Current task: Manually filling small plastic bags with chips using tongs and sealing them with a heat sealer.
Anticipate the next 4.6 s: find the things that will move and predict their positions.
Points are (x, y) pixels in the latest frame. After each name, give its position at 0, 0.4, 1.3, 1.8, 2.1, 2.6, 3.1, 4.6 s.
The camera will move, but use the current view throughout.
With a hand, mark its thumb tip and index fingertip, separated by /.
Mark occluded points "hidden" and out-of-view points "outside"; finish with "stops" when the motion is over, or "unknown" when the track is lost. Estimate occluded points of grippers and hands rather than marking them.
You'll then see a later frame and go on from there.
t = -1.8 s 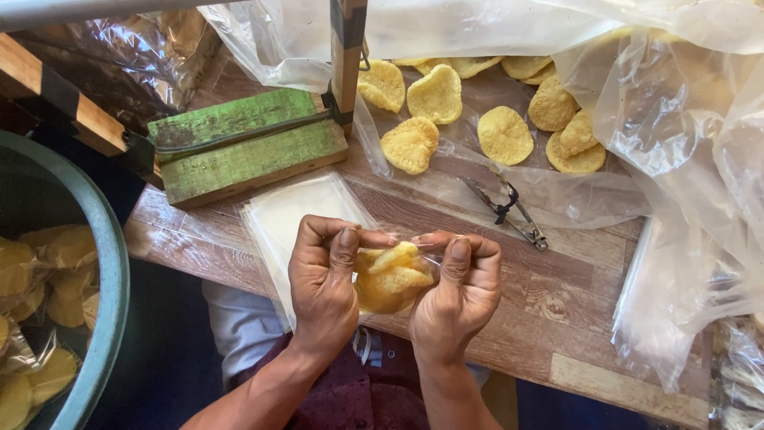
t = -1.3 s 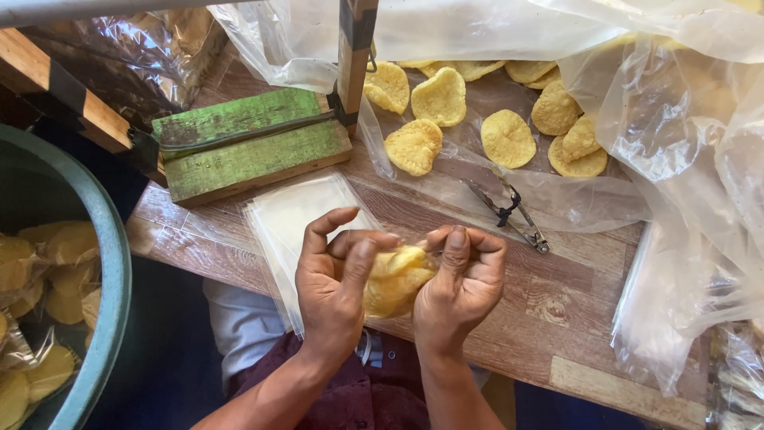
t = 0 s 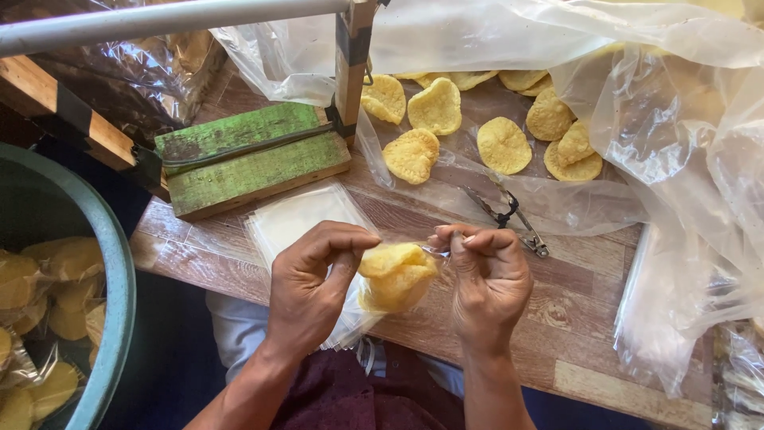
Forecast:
clear bag filled with chips: (395, 275) (388, 273) (366, 242) (328, 209) (287, 196) (250, 173) (231, 147) (222, 124)
left hand: (362, 244)/(376, 244) (365, 252)/(371, 230) (335, 238)/(333, 210) (292, 205)/(279, 202) (233, 167)/(233, 172) (167, 131)/(178, 143) (131, 106)/(148, 123) (103, 72)/(130, 75)
right hand: (456, 243)/(467, 245) (453, 255)/(446, 245) (414, 237)/(415, 213) (383, 203)/(383, 195) (347, 154)/(353, 153) (320, 118)/(317, 119) (302, 86)/(299, 88) (281, 47)/(282, 53)

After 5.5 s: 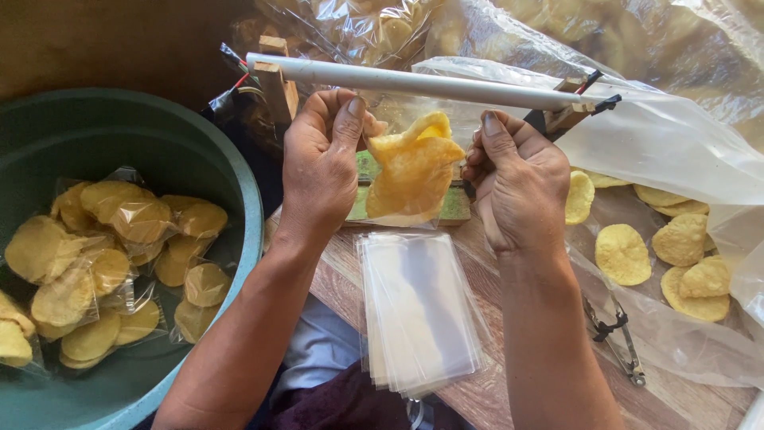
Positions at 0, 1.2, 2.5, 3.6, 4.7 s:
clear bag filled with chips: (412, 166) (416, 165) (515, 284) (603, 376) (247, 261)
left hand: (355, 102)/(362, 105) (344, 110)/(351, 109) (426, 229)/(421, 238) (452, 283)/(448, 290) (232, 259)/(272, 218)
right hand: (486, 117)/(484, 119) (479, 113)/(476, 114) (542, 260)/(541, 242) (500, 388)/(488, 307) (453, 388)/(470, 332)

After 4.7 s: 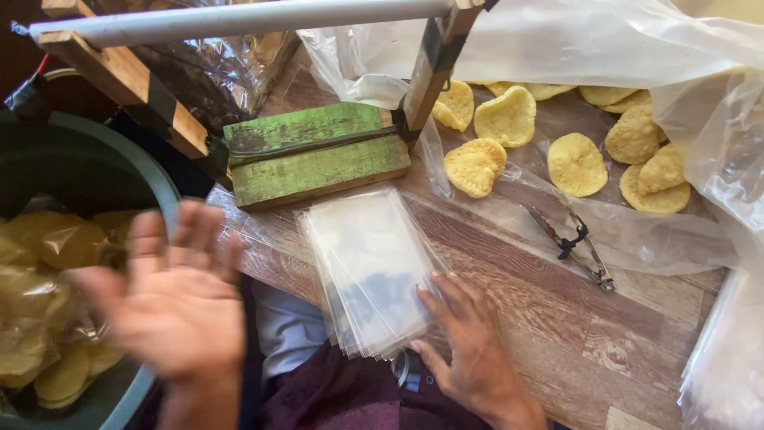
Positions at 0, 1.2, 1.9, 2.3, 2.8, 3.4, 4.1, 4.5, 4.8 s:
small clear plastic bag: (368, 265) (373, 259) (384, 244) (389, 252) (393, 249) (400, 254) (434, 259) (433, 254) (394, 261)
left hand: (100, 278)/(162, 219) (364, 302)/(364, 267) (369, 294)/(339, 242) (376, 296)/(335, 247) (420, 319)/(399, 281) (387, 292)/(397, 289) (403, 319)/(404, 300) (422, 327)/(419, 330) (425, 329)/(424, 345)
right hand: (418, 343)/(423, 285) (418, 318)/(422, 311) (426, 287)/(431, 282) (436, 295)/(456, 304) (398, 306)/(435, 312) (403, 311)/(420, 313) (430, 311)/(429, 317) (443, 318)/(443, 327) (441, 312)/(463, 305)

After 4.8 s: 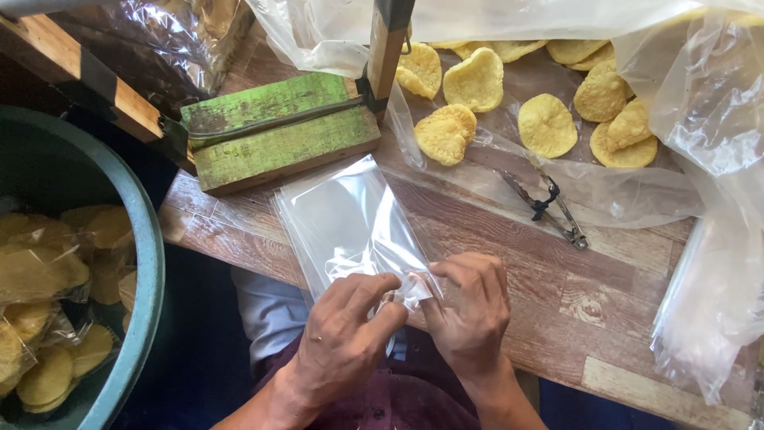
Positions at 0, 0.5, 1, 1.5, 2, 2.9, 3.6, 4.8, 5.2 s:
small clear plastic bag: (361, 233) (360, 229) (368, 232) (364, 231) (369, 229) (383, 227) (404, 225) (411, 228) (411, 228)
small metal tongs: (544, 204) (544, 204) (549, 198) (554, 159) (520, 114) (548, 258) (522, 294) (505, 280) (489, 275)
curled pale yellow chip: (473, 80) (473, 80) (473, 80) (473, 80) (473, 80) (495, 210) (485, 241) (460, 233) (428, 233)
left hand: (394, 296)/(394, 312) (395, 284)/(405, 260) (378, 287)/(416, 257) (417, 289)/(423, 246) (430, 294)/(429, 248) (442, 279)/(442, 230) (457, 257)/(464, 219) (456, 263)/(490, 260) (468, 278)/(501, 273)
right hand: (412, 279)/(433, 270) (482, 239)/(490, 218) (556, 222)/(567, 187) (556, 183)/(561, 159) (517, 127)/(537, 115) (543, 279)/(556, 262) (516, 314)/(542, 299) (504, 302)/(514, 282) (487, 293)/(505, 309)

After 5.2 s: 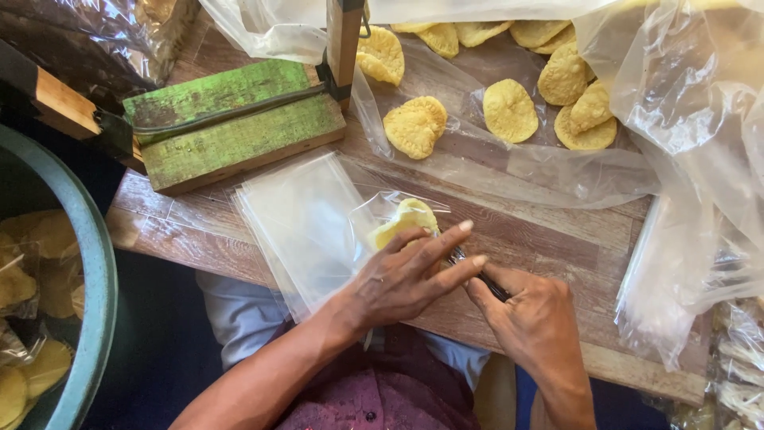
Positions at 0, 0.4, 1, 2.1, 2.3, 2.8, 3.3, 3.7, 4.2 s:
small clear plastic bag: (388, 221) (381, 223) (387, 217) (376, 228) (381, 221) (375, 231) (353, 237) (304, 224) (316, 237)
small metal tongs: (468, 264) (445, 255) (435, 257) (419, 274) (421, 271) (422, 275) (405, 277) (503, 226) (487, 106)
curled pale yellow chip: (406, 225) (389, 232) (380, 228) (365, 234) (371, 231) (369, 240) (348, 246) (295, 215) (306, 229)
left hand: (447, 268)/(480, 262) (455, 304)/(486, 305) (437, 330)/(434, 322) (362, 228)/(352, 193) (385, 243)/(375, 202) (344, 292)/(340, 167) (363, 265)/(366, 193) (280, 211)/(280, 160) (267, 228)/(299, 174)
right hand: (467, 282)/(485, 297) (456, 272)/(461, 292) (445, 280)/(442, 268) (432, 296)/(425, 282) (433, 291)/(425, 304) (433, 300)/(424, 303) (420, 301)/(413, 287) (510, 251)/(504, 235) (494, 116)/(497, 113)

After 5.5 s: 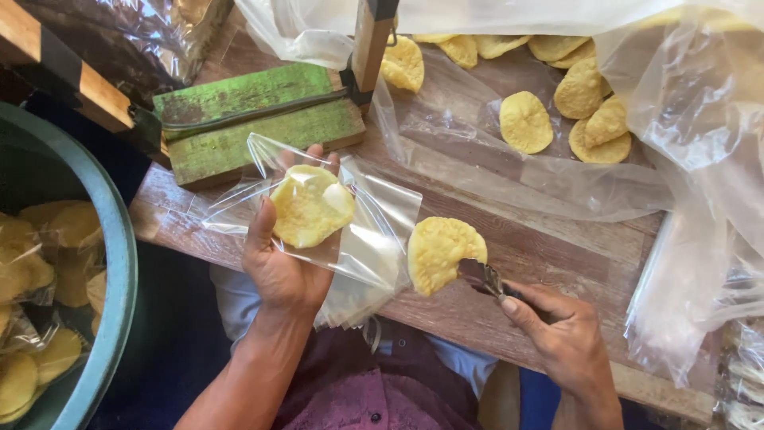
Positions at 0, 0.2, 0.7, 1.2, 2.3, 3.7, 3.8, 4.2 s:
small clear plastic bag: (325, 215) (329, 215) (331, 218) (336, 224) (362, 221) (382, 229) (378, 227) (359, 213)
small metal tongs: (494, 284) (490, 286) (475, 281) (450, 285) (439, 271) (451, 270) (445, 267) (446, 256)
curled pale yellow chip: (312, 207) (318, 207) (338, 212) (335, 213) (345, 215) (360, 214) (354, 212) (331, 198)
bubbly golden chip: (444, 253) (438, 255) (423, 251) (401, 253) (395, 232) (399, 236) (392, 232) (360, 215)
left hand: (266, 201)/(290, 150) (277, 204)/(304, 152) (316, 214)/(318, 157) (322, 216)/(315, 161) (413, 264)/(411, 234) (352, 264)/(340, 192) (366, 250)/(346, 195) (351, 221)/(332, 187)
right hand: (504, 303)/(501, 280) (499, 304)/(496, 281) (482, 299)/(476, 275) (457, 302)/(455, 280) (443, 290)/(447, 267) (457, 292)/(459, 265) (450, 287)/(453, 262) (446, 280)/(455, 247)

